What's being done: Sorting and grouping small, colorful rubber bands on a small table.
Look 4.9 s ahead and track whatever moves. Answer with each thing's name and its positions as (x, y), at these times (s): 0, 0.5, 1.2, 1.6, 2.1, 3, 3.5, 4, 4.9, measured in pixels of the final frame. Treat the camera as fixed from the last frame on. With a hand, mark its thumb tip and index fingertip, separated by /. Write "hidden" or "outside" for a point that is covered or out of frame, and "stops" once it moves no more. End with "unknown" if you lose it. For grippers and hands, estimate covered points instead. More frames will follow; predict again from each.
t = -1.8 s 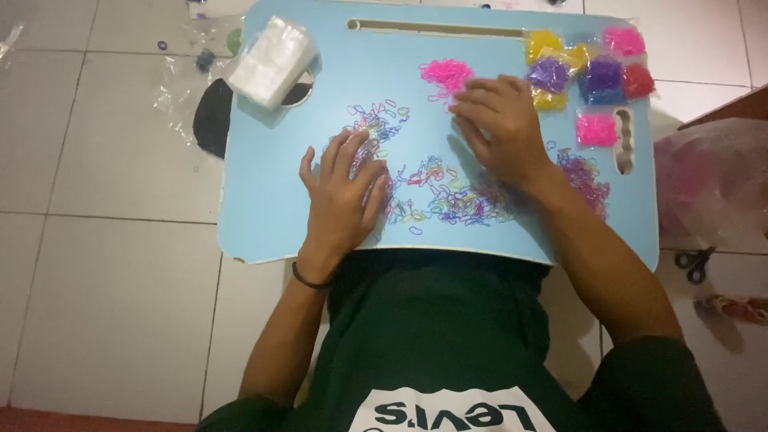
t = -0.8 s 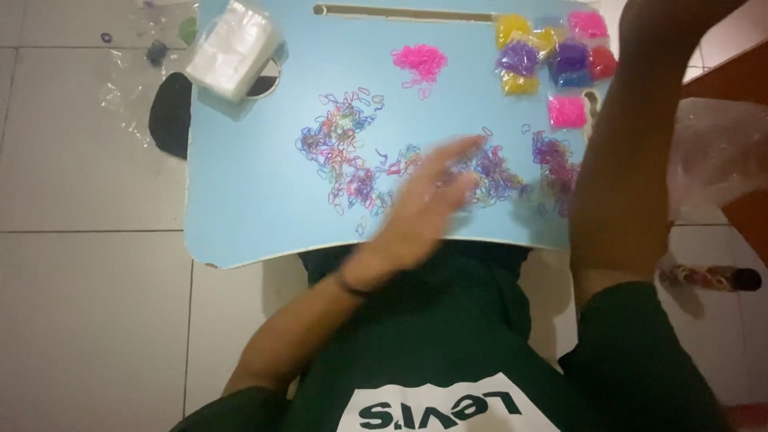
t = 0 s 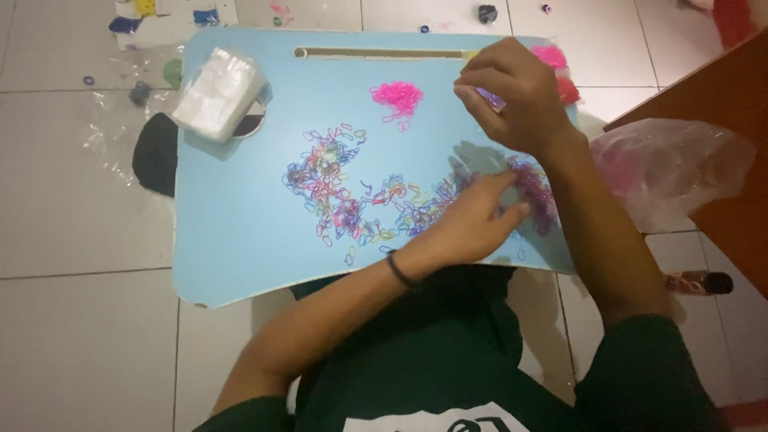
large pile of multicolored rubber bands: (426, 206) (416, 216) (442, 222) (471, 200) (473, 203) (476, 204) (476, 204) (475, 197) (486, 198)
left hand: (520, 210)/(516, 176) (319, 81)/(322, 66) (351, 124)/(356, 107) (344, 121)/(349, 104) (345, 120)/(349, 105) (379, 223)/(406, 175) (376, 238)/(407, 176) (386, 195)/(403, 150) (361, 145)/(367, 112)
right hand: (459, 88)/(462, 84) (426, 200)/(418, 174) (431, 215)/(427, 207) (393, 240)/(372, 200) (401, 239)/(378, 213) (391, 256)/(374, 236) (392, 268)/(373, 257) (422, 229)/(408, 217) (398, 216)/(385, 179)

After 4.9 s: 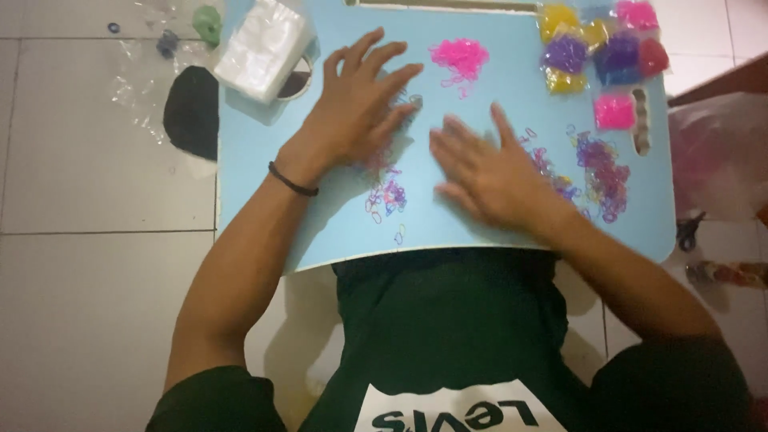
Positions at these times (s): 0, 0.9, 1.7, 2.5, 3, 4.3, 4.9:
large pile of multicolored rubber bands: (542, 174) (501, 199) (501, 199) (501, 199) (501, 199) (498, 192) (538, 188)
left hand: (408, 106)/(419, 68) (395, 102)/(406, 69) (416, 125)/(436, 103) (395, 73)/(407, 49) (383, 65)/(389, 37) (393, 97)/(406, 77) (396, 111)/(413, 85)
right hand: (441, 187)/(430, 145) (455, 148)/(436, 131) (464, 129)/(450, 109) (453, 150)/(441, 107) (398, 156)/(383, 105) (488, 172)/(474, 118) (432, 223)/(421, 170)

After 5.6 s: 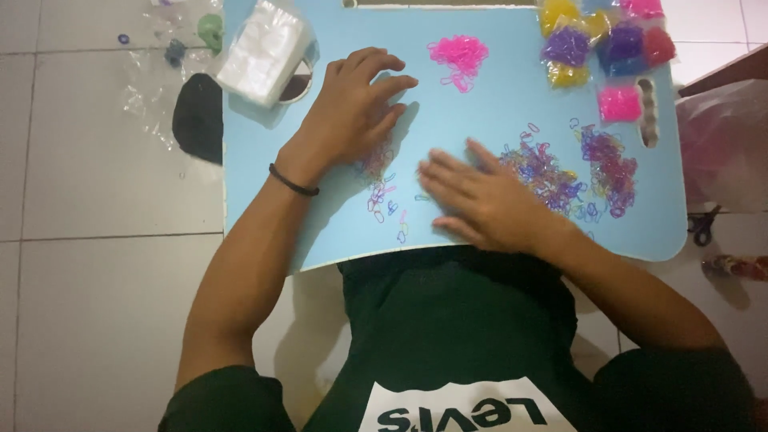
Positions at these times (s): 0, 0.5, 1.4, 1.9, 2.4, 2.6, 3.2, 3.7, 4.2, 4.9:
left hand: (397, 111)/(412, 85) (418, 161)/(448, 115) (401, 124)/(427, 82) (398, 118)/(424, 79) (396, 117)/(421, 75) (398, 118)/(423, 76) (398, 121)/(422, 83) (395, 144)/(417, 149) (385, 119)/(412, 108) (363, 91)/(388, 62)
right hand: (437, 220)/(420, 180) (452, 197)/(434, 170) (449, 136)/(440, 125) (428, 182)/(417, 165) (419, 212)/(400, 195) (426, 184)/(412, 162) (443, 177)/(429, 145) (468, 158)/(448, 120) (478, 115)/(455, 74) (413, 215)/(392, 160)

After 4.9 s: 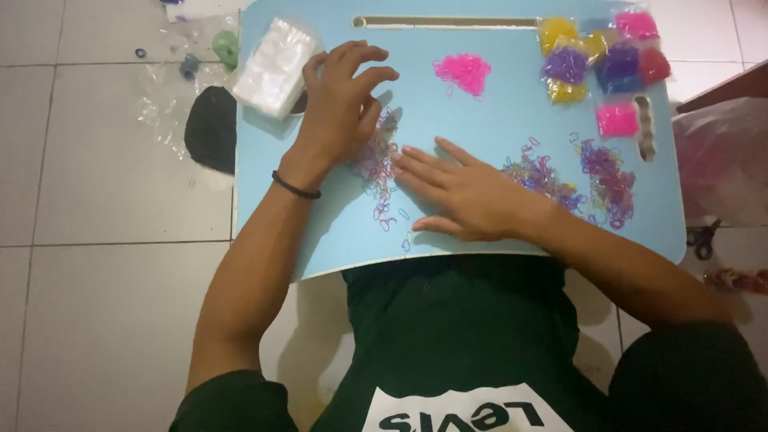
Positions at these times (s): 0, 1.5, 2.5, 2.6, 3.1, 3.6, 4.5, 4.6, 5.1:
pile of multicolored rubber bands: (378, 162) (378, 162) (378, 162) (378, 162) (378, 162) (378, 162) (378, 162) (378, 162) (363, 148)
large pile of multicolored rubber bands: (540, 184) (540, 184) (527, 193) (531, 192) (529, 187) (536, 191) (568, 189) (587, 180) (587, 180)
left hand: (369, 105)/(394, 78) (375, 108)/(399, 87) (374, 106)/(401, 87) (375, 107)/(398, 88) (377, 108)/(401, 88) (380, 106)/(404, 86) (367, 78)/(376, 58) (364, 69)/(372, 46) (351, 61)/(359, 30)
right hand: (417, 224)/(396, 171) (410, 292)/(399, 238) (486, 220)/(483, 214) (450, 237)/(448, 226) (476, 228)/(484, 193) (415, 231)/(428, 168) (468, 222)/(469, 167) (433, 224)/(440, 165) (317, 171)/(338, 98)

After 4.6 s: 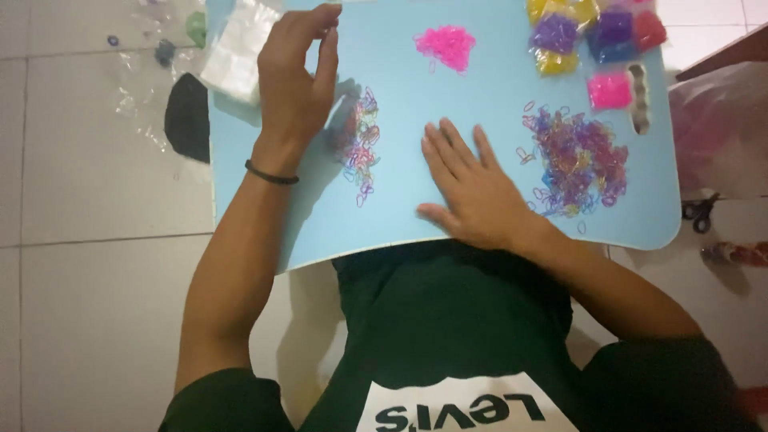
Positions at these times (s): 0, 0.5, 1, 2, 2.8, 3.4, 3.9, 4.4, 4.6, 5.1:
pile of multicolored rubber bands: (359, 139) (336, 128) (406, 146) (391, 137) (385, 143) (391, 150) (392, 145) (394, 141) (403, 141) (397, 147)
left hand: (332, 39)/(338, 10) (316, 30)/outside (339, 49)/(338, 9) (338, 36)/outside (351, 101)/(362, 107) (320, 76)/(341, 65) (339, 82)/(353, 74) (358, 110)/(377, 104) (360, 104)/(376, 106) (361, 103)/(377, 107)
right hand: (421, 205)/(426, 140) (295, 156)/(312, 74) (394, 172)/(387, 98) (382, 180)/(365, 128) (407, 137)/(401, 81) (377, 69)/(363, 45) (413, 116)/(399, 108) (422, 150)/(403, 120) (438, 146)/(424, 107) (433, 144)/(419, 124)

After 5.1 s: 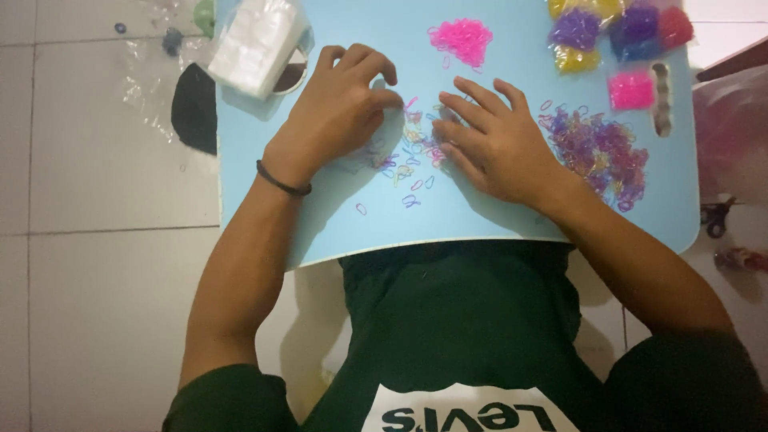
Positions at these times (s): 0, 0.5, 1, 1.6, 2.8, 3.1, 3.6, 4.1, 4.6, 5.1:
pile of multicolored rubber bands: (414, 146) (411, 155) (411, 155) (411, 155) (429, 147) (439, 154) (448, 156) (450, 158) (457, 153) (451, 162)
left hand: (378, 102)/(394, 106) (357, 102)/(375, 107) (348, 85)/(361, 80) (362, 78)/(372, 63) (382, 122)/(407, 114) (390, 128)/(416, 124) (418, 144)/(454, 136) (419, 147)/(448, 139) (430, 150)/(448, 151) (428, 145)/(452, 127)
right hand: (450, 145)/(436, 124) (438, 84)/(408, 64) (394, 101)/(363, 54) (422, 83)/(402, 54) (481, 153)/(468, 121) (480, 163)/(466, 136) (479, 169)/(462, 142) (476, 166)/(454, 143) (497, 161)/(479, 142) (497, 163)/(479, 144)

